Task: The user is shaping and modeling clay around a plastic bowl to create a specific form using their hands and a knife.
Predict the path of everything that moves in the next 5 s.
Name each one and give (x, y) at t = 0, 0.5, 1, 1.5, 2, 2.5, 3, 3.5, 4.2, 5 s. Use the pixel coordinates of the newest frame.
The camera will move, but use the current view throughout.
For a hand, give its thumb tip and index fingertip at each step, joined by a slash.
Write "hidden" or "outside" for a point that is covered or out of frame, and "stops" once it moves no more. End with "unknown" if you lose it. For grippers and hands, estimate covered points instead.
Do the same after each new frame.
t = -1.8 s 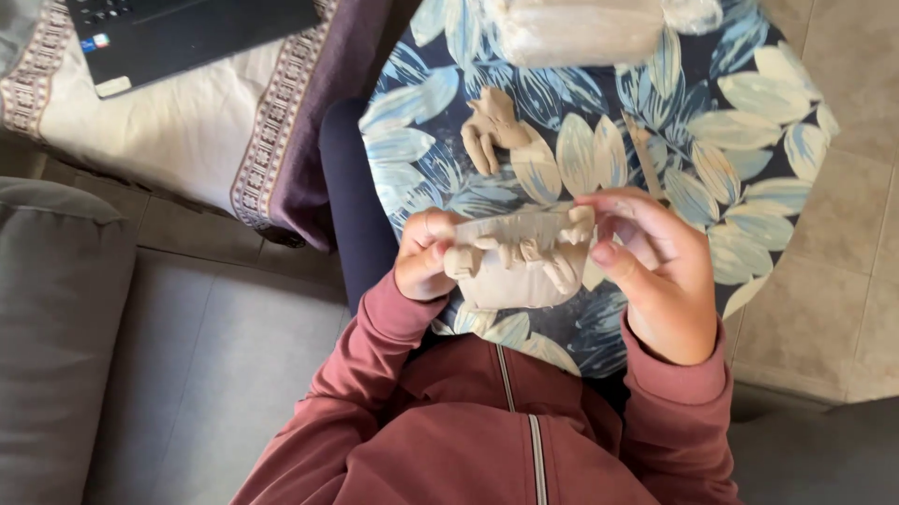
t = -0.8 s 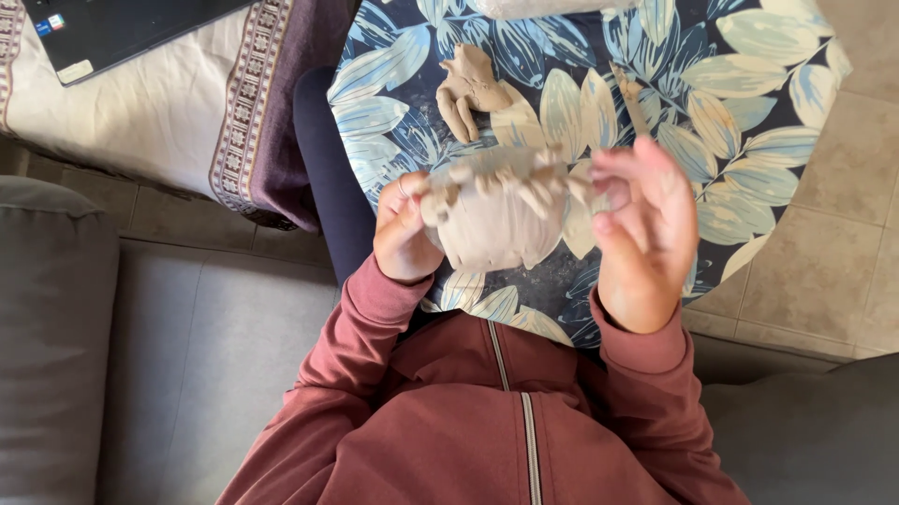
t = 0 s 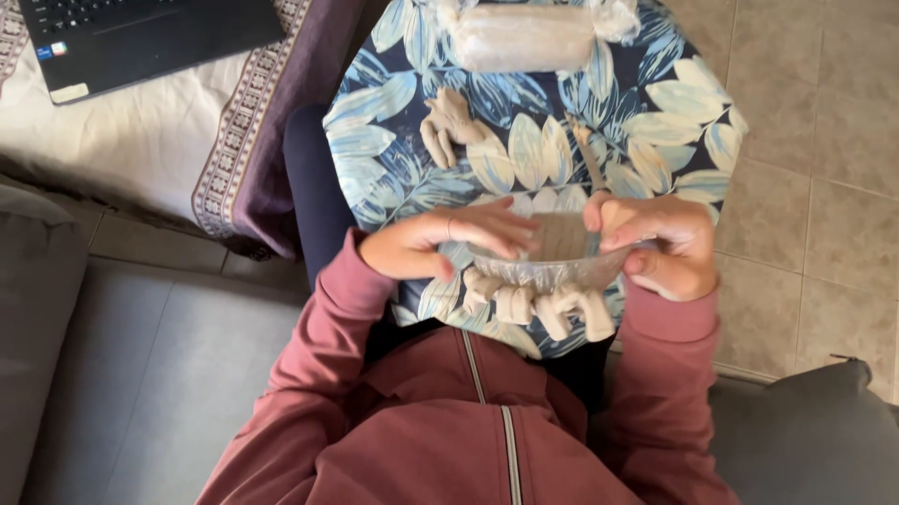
clear plastic bowl covered with clay: (545, 260) (535, 188) (533, 188) (533, 188) (531, 194) (525, 206) (539, 271) (526, 250) (517, 253) (522, 256)
left hand: (446, 278)/(511, 249) (492, 237)/(465, 146) (443, 230)/(478, 172) (444, 240)/(442, 182) (521, 280)/(551, 227) (524, 269)/(530, 254) (487, 314)/(495, 299) (502, 327)/(511, 301) (504, 324)/(515, 299) (504, 329)/(509, 304)
right hand: (638, 267)/(615, 246) (585, 218)/(591, 187) (522, 231)/(528, 204) (505, 232)/(500, 216) (551, 274)/(544, 258) (608, 229)/(609, 191) (557, 330)/(581, 252) (558, 302)/(587, 263) (555, 302)/(588, 269) (555, 305)/(596, 276)

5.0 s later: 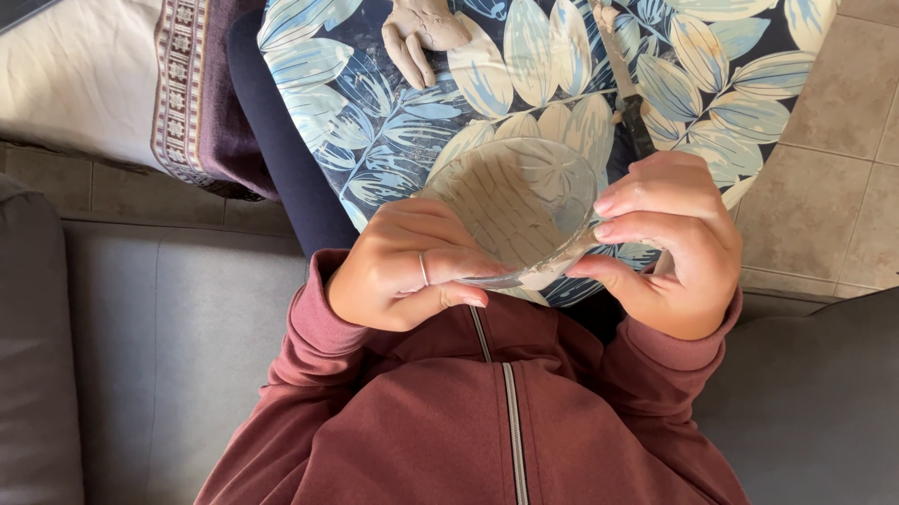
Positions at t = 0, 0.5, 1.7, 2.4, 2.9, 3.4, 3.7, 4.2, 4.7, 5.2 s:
clear plastic bowl covered with clay: (511, 210) (514, 213) (511, 203) (515, 211) (527, 231) (519, 215) (523, 221) (520, 217) (505, 184) (497, 172)
left hand: (491, 303)/(496, 274) (487, 306)/(493, 274) (489, 288)/(499, 257) (495, 290)/(499, 267) (494, 304)/(497, 280) (493, 285)/(501, 262) (485, 279)/(501, 260) (483, 258)/(498, 243) (505, 262)/(506, 240) (514, 264)/(512, 238)
right hand: (554, 265)/(606, 231) (559, 267)/(604, 238) (538, 244)/(597, 195) (548, 262)/(657, 234) (598, 261)/(683, 264) (572, 234)/(651, 218) (602, 248)/(673, 245) (599, 228)/(655, 196) (541, 248)/(611, 166) (560, 222)/(635, 202)

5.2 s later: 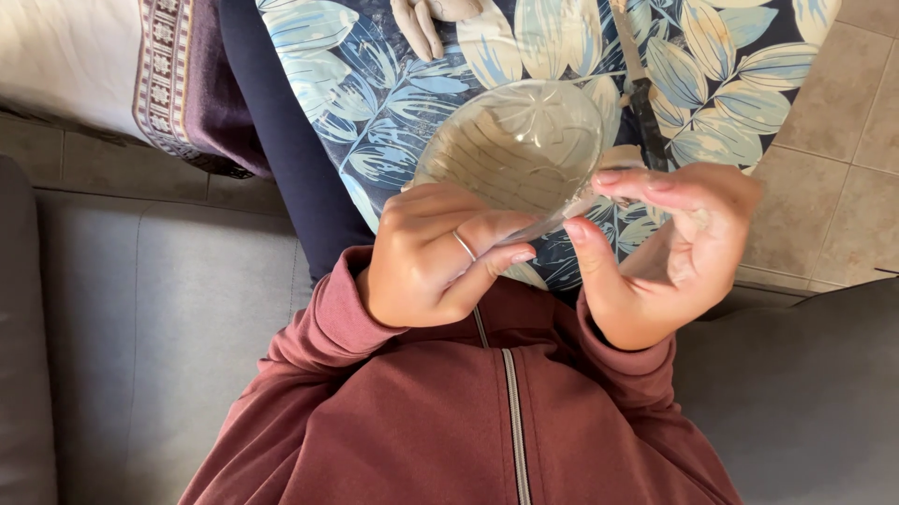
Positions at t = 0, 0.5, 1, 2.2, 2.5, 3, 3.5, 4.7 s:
clear plastic bowl covered with clay: (514, 154) (517, 173) (515, 169) (506, 137) (509, 131) (505, 157) (481, 140) (471, 136)
black-handled knife: (639, 84) (639, 84) (639, 84) (639, 84) (639, 84) (637, 87) (715, 83) (534, 104)
left hand: (527, 250)/(526, 223) (530, 262)/(528, 231) (517, 256)/(515, 229) (546, 245)/(536, 225) (541, 233)/(533, 208) (460, 210)/(471, 190) (444, 174)/(460, 154) (461, 186)/(477, 165)
right hand: (576, 208)/(659, 189) (593, 215)/(674, 193) (578, 219)/(594, 210) (620, 234)/(628, 216) (673, 205)/(653, 202) (628, 124)/(659, 90) (663, 125)/(693, 66) (554, 183)/(559, 135)

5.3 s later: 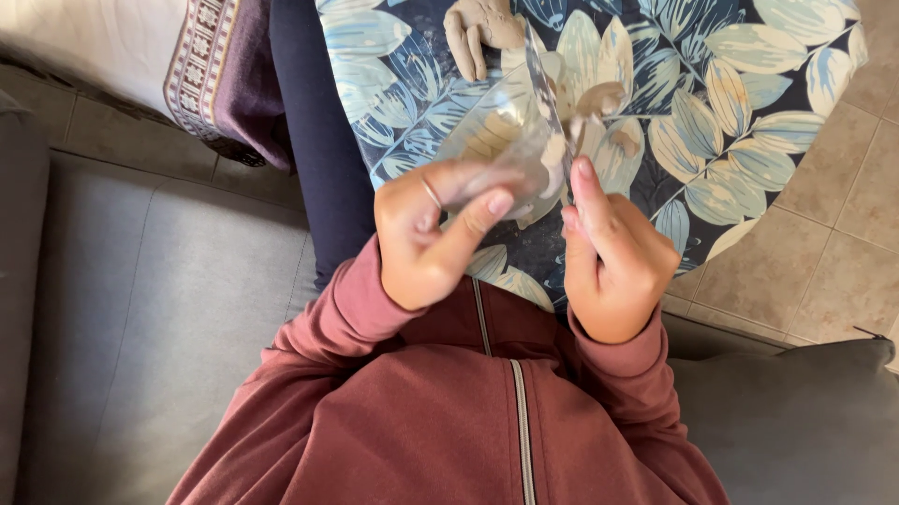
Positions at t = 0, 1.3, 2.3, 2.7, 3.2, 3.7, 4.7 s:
clear plastic bowl covered with clay: (508, 143) (515, 133) (620, 62) (602, 79) outside (723, 34) (722, 145)
black-handled knife: (559, 133) (686, 152) hidden hidden (737, 164) stops
left hand: (504, 204)/(518, 178) (501, 208)/(509, 182) outside (519, 21)/(529, 8) (428, 58)/(492, 7) (581, 86)/(557, 12) (528, 154)/(545, 76)
right hand: (576, 205)/(578, 162) (576, 204)/(601, 202) (790, 63)/(734, 2) (709, 82)/(694, 61) (769, 7)/outside (662, 167)/(605, 132) (790, 192)/(810, 121)

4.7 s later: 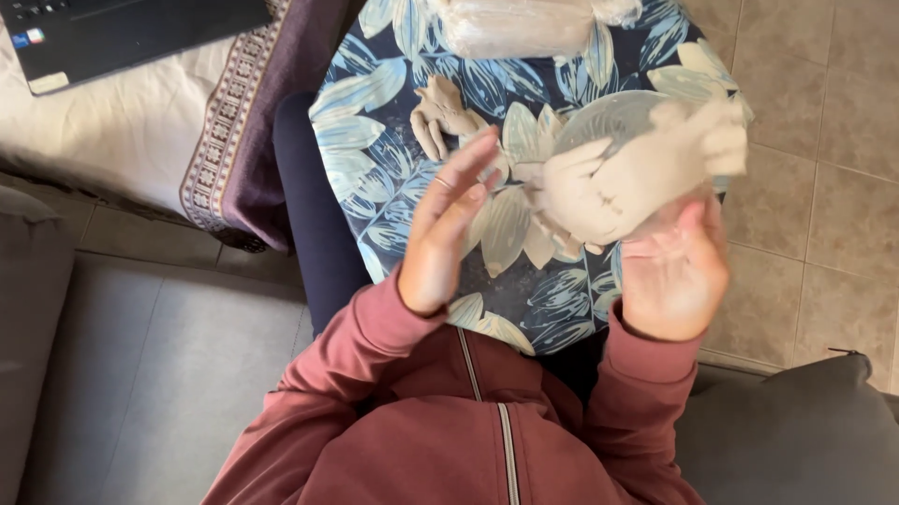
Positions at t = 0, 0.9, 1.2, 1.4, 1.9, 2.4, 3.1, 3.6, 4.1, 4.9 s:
clear plastic bowl covered with clay: (625, 171) (517, 234) stops
left hand: (477, 193)/(487, 135) (439, 165)/(455, 105) (421, 148)/(460, 140) (435, 147)/(446, 137) (421, 153)/(440, 130) (404, 160)/(442, 128) (558, 191)/(563, 180) (524, 268)/(567, 187) (535, 273)/(566, 206) (534, 272)/(563, 202)
right hand: (690, 203)/(693, 148) (595, 231)/(572, 206) (595, 229)/(583, 218) (593, 238)/(584, 222) (616, 173)/(599, 143) (603, 178)/(538, 168) (612, 233)/(565, 189) (576, 247)/(573, 187) (602, 308)/(556, 240) (594, 296)/(555, 244)

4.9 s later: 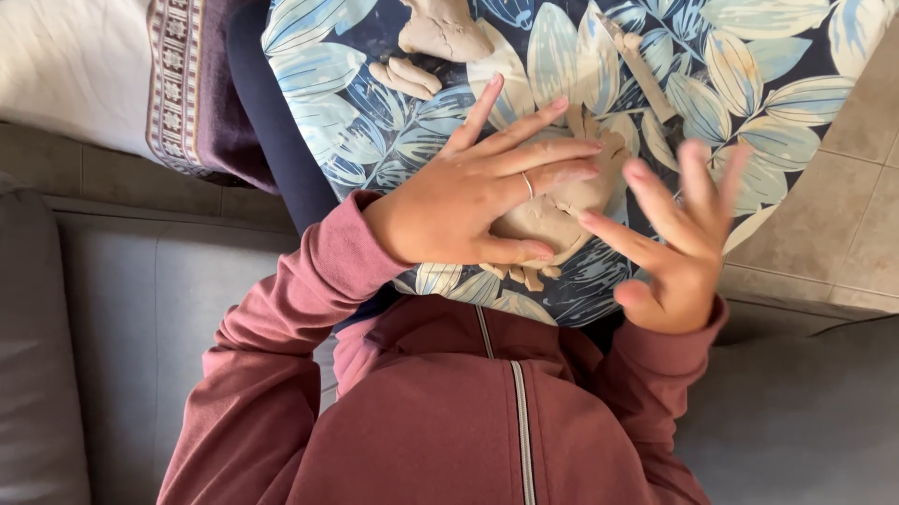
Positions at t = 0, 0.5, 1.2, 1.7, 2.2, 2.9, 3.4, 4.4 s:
small rolled clay strips: (405, 77) (405, 77) (405, 77) (405, 77) (405, 77) (420, 98) (411, 102) hidden
left hand: (549, 254)/(588, 167) (551, 256)/(586, 167) (541, 265)/(569, 216) (533, 215)/(565, 193) (533, 188)/(563, 150) (443, 98)/(432, 89) (453, 114)/(451, 76) (441, 108)/(446, 99)
right hand: (620, 293)/(575, 218) (609, 294)/(568, 215) (601, 271)/(559, 201) (585, 229)/(568, 189) (577, 217)/(566, 187) (602, 212)/(567, 185) (599, 216)/(564, 189) (604, 220)/(571, 194)

